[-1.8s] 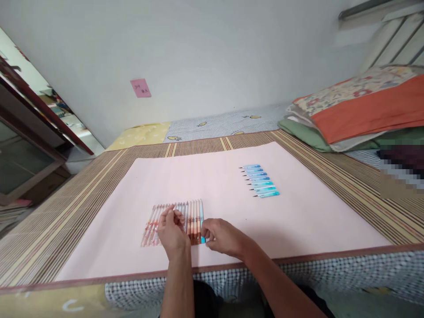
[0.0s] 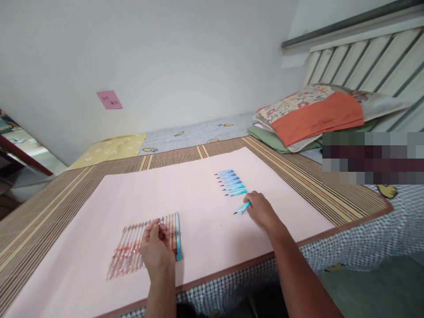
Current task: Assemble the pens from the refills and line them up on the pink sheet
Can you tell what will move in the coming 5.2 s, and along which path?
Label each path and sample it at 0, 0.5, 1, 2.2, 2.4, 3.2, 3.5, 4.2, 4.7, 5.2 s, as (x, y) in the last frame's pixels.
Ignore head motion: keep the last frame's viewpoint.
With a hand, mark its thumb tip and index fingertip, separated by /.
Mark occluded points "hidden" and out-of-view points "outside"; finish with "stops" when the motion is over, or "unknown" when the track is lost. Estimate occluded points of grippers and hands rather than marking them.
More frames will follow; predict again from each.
teal pen top half: (245, 207) (232, 207) (234, 198) (239, 204) (240, 205) (205, 223) (199, 219) (200, 216) (187, 232) (203, 225)
pale blue pen barrel: (240, 208) (226, 208) (213, 212) stops
white pen refill: (238, 211) (223, 210) (210, 215) stops
left hand: (161, 224)/(158, 222) (169, 220)/(167, 218) (176, 218)/(175, 217) (166, 219)/(164, 218) (167, 219)/(165, 218) (183, 214)/(195, 207) (183, 215)/(196, 208) (188, 213)/(195, 208) (180, 212)/(187, 210) (206, 217)/(211, 213)
right hand: (253, 205)/(244, 204) (236, 208)/(230, 209) (234, 201)/(229, 200) (245, 206)/(244, 206) (246, 207)/(244, 207) (212, 224)/(202, 226) (204, 220)/(197, 220) (202, 216)/(197, 218) (216, 213)/(214, 217) (238, 218)/(234, 219)

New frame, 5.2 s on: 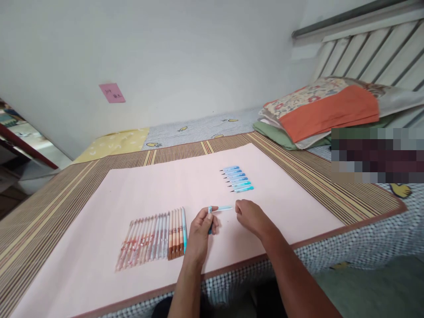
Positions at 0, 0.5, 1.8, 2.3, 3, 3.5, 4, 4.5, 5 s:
teal pen top half: (210, 221) (212, 213) (208, 219) (240, 195) (253, 205) stops
pale blue pen barrel: (224, 208) (224, 208) (224, 208) (224, 208) (217, 211) (205, 210) (192, 208) (187, 213) (190, 210)
white pen refill: (224, 210) (224, 210) (224, 210) (224, 210) (224, 210) (218, 210) (215, 210) (217, 201) (212, 201)
left hand: (213, 212)/(217, 209) (217, 214)/(222, 216) (218, 217)/(221, 225) (205, 210)/(205, 209) (199, 210)/(199, 210) (202, 209)/(203, 210) (189, 210)/(189, 212) (188, 210)/(190, 215) (188, 207)/(190, 216)
right hand: (243, 214)/(239, 215) (218, 208)/(217, 205) (211, 219)/(212, 215) (237, 197)/(234, 194) (226, 211)/(222, 211) (215, 208)/(211, 207) (225, 209)/(222, 212) (224, 200)/(224, 201) (226, 194)/(226, 199)

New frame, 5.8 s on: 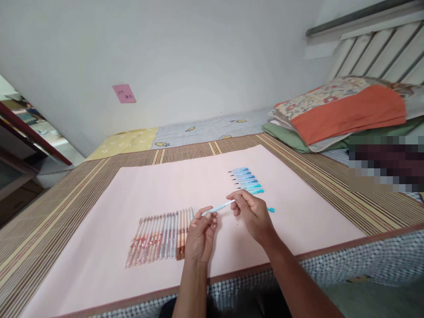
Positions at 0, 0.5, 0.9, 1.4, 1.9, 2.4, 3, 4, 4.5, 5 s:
teal pen top half: (270, 209) (270, 209) (270, 209) (270, 209) (263, 206) (259, 204) (252, 198) (250, 202) (249, 201) (245, 200)
pale blue pen barrel: (212, 210) (212, 212) (213, 213) (216, 214) (220, 209) (218, 208) (215, 210) (223, 213) (218, 212) (216, 214)
left hand: (211, 213)/(210, 208) (214, 214)/(212, 209) (219, 215)/(215, 211) (222, 216)/(217, 213) (218, 214)/(215, 212) (215, 213)/(213, 211) (215, 213)/(212, 211) (216, 210)/(218, 221) (218, 212)/(216, 216) (220, 215)/(217, 214)
right hand: (235, 195)/(227, 199) (233, 196)/(224, 203) (240, 191)/(229, 194) (236, 194)/(225, 199) (250, 190)/(242, 188) (260, 205)/(260, 205) (252, 199)/(249, 197) (244, 205)/(241, 202) (239, 204)/(235, 201) (234, 203)/(232, 204)

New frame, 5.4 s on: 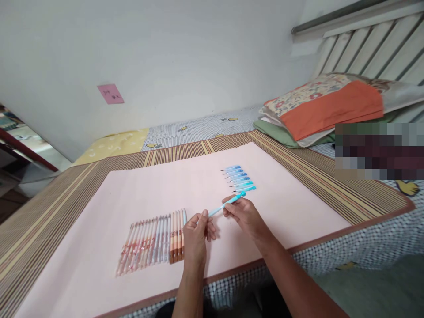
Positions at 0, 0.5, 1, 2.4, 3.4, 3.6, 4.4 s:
teal pen top half: (235, 199) (231, 199) (234, 195) (243, 193) (245, 195) (246, 198) (253, 196)
pale blue pen barrel: (213, 213) (211, 218) (214, 217) (214, 219) (205, 212) stops
white pen refill: hidden hidden hidden (230, 202) (203, 201) stops
left hand: (208, 211)/(211, 221) (218, 217)/(215, 216) (218, 213)/(216, 211) (222, 216)/(221, 219) (213, 218)/(214, 218) stops
right hand: (225, 204)/(223, 202) (223, 202)/(222, 210) (224, 198)/(223, 204) (224, 200)/(224, 207) (249, 196)/(244, 195) (248, 199)/(246, 199) (253, 198)/(252, 199)

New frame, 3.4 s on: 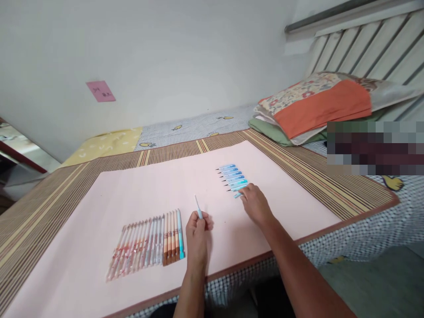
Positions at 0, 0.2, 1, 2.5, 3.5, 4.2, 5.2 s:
teal pen top half: (239, 194) (241, 198) (247, 195) (218, 219) (236, 192) (227, 203) (220, 198)
pale blue pen barrel: (199, 213) (198, 213) (199, 213) (206, 220) (210, 217) (215, 220) (214, 219)
white pen refill: (197, 201) (196, 202) (197, 201) (210, 210) (219, 205) hidden hidden
left hand: (207, 219)/(208, 218) (205, 220)/(205, 219) (206, 220)/(206, 219) (218, 219)/(218, 215) (210, 213)/(216, 217) (218, 219)/(225, 220) (219, 217)/(222, 222)
right hand: (243, 195)/(239, 194) (243, 198)/(241, 199) (247, 197)/(246, 198) (211, 207)/(214, 214) (234, 190)/(232, 192) (222, 209)/(220, 206) (214, 211)/(212, 212)

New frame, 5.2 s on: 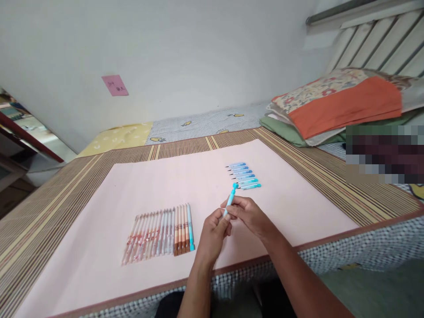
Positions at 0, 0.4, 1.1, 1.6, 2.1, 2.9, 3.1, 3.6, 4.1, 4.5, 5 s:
teal pen top half: (233, 194) (235, 172) (237, 188) (230, 195) (224, 200) (224, 204) (227, 200) (230, 199) stops
pale blue pen barrel: (225, 215) (224, 212) (228, 213) (226, 214) (221, 223) (221, 228) (223, 226) (226, 222) (226, 211) (225, 215) (226, 211)
white pen refill: hidden (229, 193) (231, 204) hidden hidden hidden hidden hidden hidden hidden hidden
left hand: (231, 213)/(233, 218) (229, 213)/(231, 219) (234, 213)/(235, 219) (229, 213)/(233, 221) (219, 207)/(226, 207) (223, 209)/(227, 219) (227, 213)/(229, 219) (227, 211)/(234, 210) (230, 212)/(223, 206) (231, 214)/(220, 198) (230, 213)/(231, 209)
right hand: (226, 207)/(223, 207) (225, 203)/(222, 204) (232, 197)/(227, 197) (227, 207)/(221, 209) (219, 214)/(220, 214) (221, 215)/(218, 213) (218, 211)/(224, 210) (225, 211)/(221, 210) (224, 204)/(222, 208) (221, 208)/(227, 213) (219, 210)/(225, 212)

